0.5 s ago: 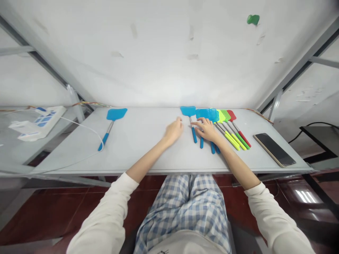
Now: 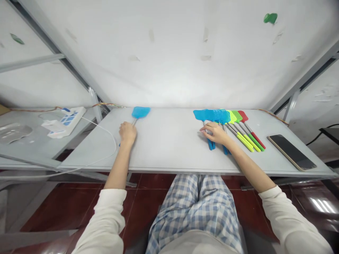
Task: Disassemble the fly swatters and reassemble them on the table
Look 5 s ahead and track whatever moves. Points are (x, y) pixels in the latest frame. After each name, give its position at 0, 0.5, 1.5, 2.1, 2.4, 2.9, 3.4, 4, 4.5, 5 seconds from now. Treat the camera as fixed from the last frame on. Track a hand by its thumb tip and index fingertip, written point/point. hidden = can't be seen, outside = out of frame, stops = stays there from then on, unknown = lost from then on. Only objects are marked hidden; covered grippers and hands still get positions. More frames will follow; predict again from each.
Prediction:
blue fly swatter: (133, 126) (205, 126) (206, 128) (205, 128) (203, 128) (206, 122) (198, 124) (191, 133) (196, 123) (196, 124)
left hand: (134, 127)/(131, 124) (198, 132)/(199, 127) (173, 134)/(166, 136) (155, 133)/(154, 133) (183, 133)/(181, 132) (172, 132)/(167, 132) (166, 136)/(161, 142) (181, 137)/(175, 143) (184, 127)/(187, 125) (188, 129)/(184, 128)
right hand: (203, 132)/(201, 131) (210, 126)/(204, 125) (223, 126)/(232, 130) (249, 120)/(256, 131) (210, 120)/(218, 130) (220, 118)/(220, 117) (288, 104)/(286, 99) (209, 117)/(212, 118) (203, 125)/(200, 118) (212, 126)/(211, 126)

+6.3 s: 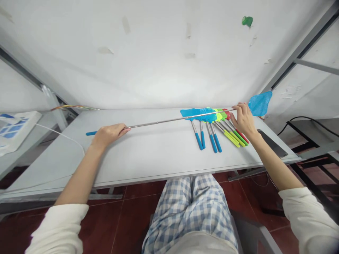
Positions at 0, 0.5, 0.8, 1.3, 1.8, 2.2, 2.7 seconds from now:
blue fly swatter: (181, 119) (188, 129) (188, 128) (180, 135) (184, 137) (180, 131) (186, 134)
left hand: (129, 129)/(121, 134) (169, 136)/(161, 137) (176, 132)/(168, 132) (165, 140)/(158, 139) (178, 142)/(173, 140) (173, 137)/(168, 141) (166, 145)/(163, 144)
right hand: (231, 114)/(231, 110) (204, 126)/(206, 129) (198, 128)/(201, 129) (203, 132)/(208, 133) (190, 137)/(198, 135) (206, 116)/(207, 111) (209, 119)/(209, 119)

